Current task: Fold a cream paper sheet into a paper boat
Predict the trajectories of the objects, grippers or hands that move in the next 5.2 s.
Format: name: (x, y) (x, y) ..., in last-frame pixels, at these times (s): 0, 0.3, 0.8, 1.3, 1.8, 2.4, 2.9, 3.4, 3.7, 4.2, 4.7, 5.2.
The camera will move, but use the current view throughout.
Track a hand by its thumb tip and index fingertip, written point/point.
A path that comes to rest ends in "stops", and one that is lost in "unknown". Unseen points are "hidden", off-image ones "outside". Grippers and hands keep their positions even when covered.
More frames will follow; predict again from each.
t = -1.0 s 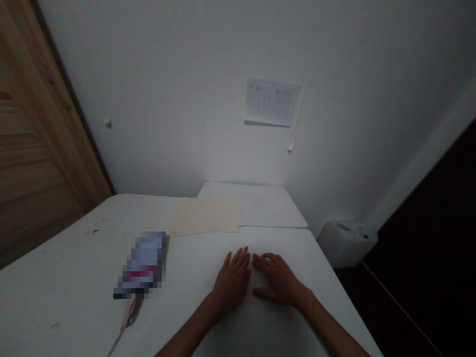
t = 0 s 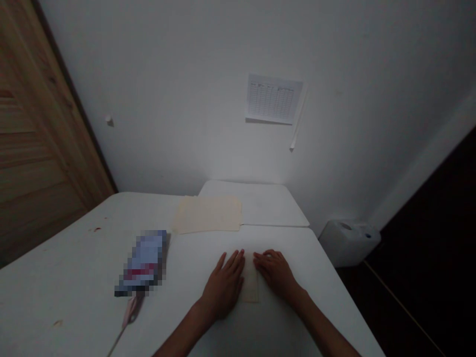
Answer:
folded cream paper sheet: (247, 277) (246, 276) (245, 276) (244, 278) (243, 276) (242, 277) (242, 270) (250, 257) (250, 259) (248, 259) (246, 266) (245, 268)
left hand: (241, 277)/(248, 259) (239, 284)/(248, 264) (238, 286)/(245, 264) (237, 281)/(239, 266) (239, 265)/(240, 256) (237, 268)/(242, 256) (234, 261)/(236, 247) (236, 266)/(244, 250) (237, 276)/(247, 274) (232, 283)/(243, 282) (219, 282)/(233, 281) (223, 288)/(230, 289)
right hand: (257, 265)/(252, 261) (255, 266)/(252, 264) (256, 302)/(254, 262) (258, 308)/(254, 261) (256, 285)/(254, 255) (251, 267)/(245, 251) (257, 253)/(255, 254) (262, 267)/(259, 266) (260, 275)/(255, 268) (261, 266)/(258, 267) (259, 280)/(256, 274) (260, 283)/(256, 276)

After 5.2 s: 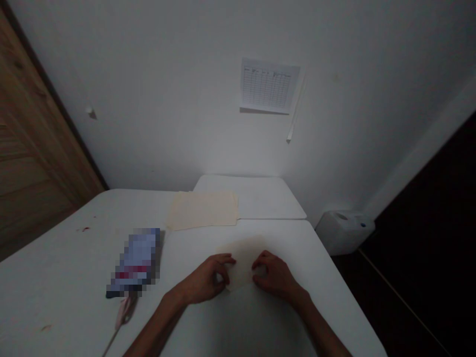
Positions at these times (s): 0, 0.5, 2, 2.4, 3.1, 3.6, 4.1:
left hand: (220, 284)/(228, 285) (221, 283)/(227, 283) (232, 261)/(240, 262) (241, 254)/(244, 255) (240, 257)/(245, 255) (242, 256)/(246, 259) (242, 256)/(246, 258)
right hand: (258, 278)/(254, 271) (258, 279)/(252, 267) (254, 287)/(248, 256) (255, 286)/(252, 254) (254, 287)/(251, 259) (255, 286)/(249, 262) (253, 282)/(249, 263)

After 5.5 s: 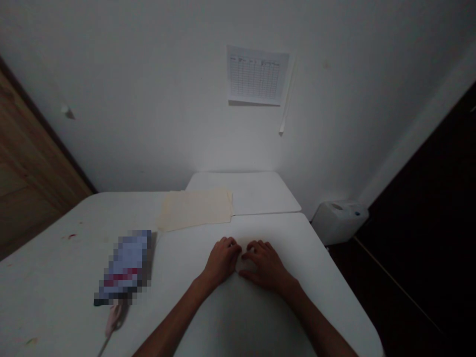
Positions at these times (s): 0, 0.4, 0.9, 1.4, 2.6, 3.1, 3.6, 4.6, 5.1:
left hand: (237, 252)/(241, 255) (237, 252)/(241, 254) (237, 252)/(241, 254) (237, 252)/(241, 250) (238, 251)/(242, 250) (237, 251)/(241, 249) (237, 251)/(239, 252) (232, 278)/(242, 273) (235, 284)/(245, 280)
right hand: (242, 275)/(241, 259) (243, 275)/(239, 268) (247, 281)/(240, 268) (252, 284)/(244, 267) (246, 279)/(241, 265) (246, 279)/(241, 259) (246, 281)/(243, 251) stops

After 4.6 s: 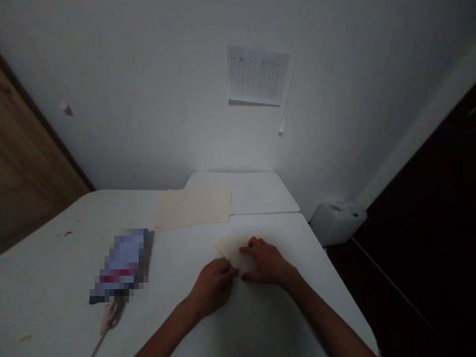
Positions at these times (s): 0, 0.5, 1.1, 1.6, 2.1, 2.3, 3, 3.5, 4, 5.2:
left hand: (229, 278)/(239, 273) (232, 283)/(242, 279) (218, 264)/(225, 259) (209, 257)/(213, 251) (223, 281)/(240, 269) (228, 284)/(243, 276) (210, 260)/(217, 254) (219, 265)/(228, 259) (236, 269)/(240, 257) (237, 272)/(241, 254)
right hand: (244, 281)/(240, 249) (241, 280)/(240, 249) (244, 282)/(240, 250) (244, 282)/(240, 249) (244, 282)/(240, 249) (244, 281)/(240, 250) (244, 283)/(240, 250) (244, 282)/(240, 250) (246, 284)/(241, 251) (271, 267)/(260, 263)

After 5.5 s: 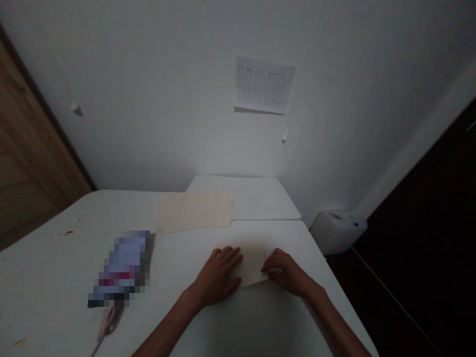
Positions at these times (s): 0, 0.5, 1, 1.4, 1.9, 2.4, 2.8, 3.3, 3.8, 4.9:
folded cream paper sheet: (246, 265) (245, 263) (241, 260) stops
left hand: (237, 280)/(245, 258) (237, 276)/(243, 256) (234, 273)/(241, 265) (237, 280)/(241, 267) stops
right hand: (270, 275)/(262, 274) (263, 274)/(259, 272) (249, 265)/(245, 251) (247, 263)/(244, 247) (248, 263)/(245, 247) (248, 255)/(244, 245) (248, 255)/(244, 245) (248, 255)/(245, 245) (252, 281)/(243, 280) (253, 284)/(246, 276)

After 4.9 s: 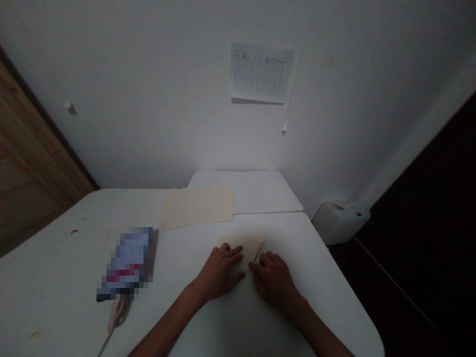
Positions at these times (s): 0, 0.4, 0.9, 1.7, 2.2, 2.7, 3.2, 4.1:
left hand: (243, 275)/(246, 260) (242, 275)/(246, 261) (242, 275)/(245, 261) (242, 276)/(245, 261) (242, 276)/(245, 260) (242, 276)/(245, 261) (238, 259)/(245, 261) (232, 250)/(235, 242)
right hand: (256, 276)/(249, 268) (261, 264)/(257, 256) (264, 253)/(262, 251) (263, 261)/(258, 252) (263, 251)/(259, 240) (262, 258)/(257, 248) (255, 244)/(257, 242) (244, 255)/(242, 250)

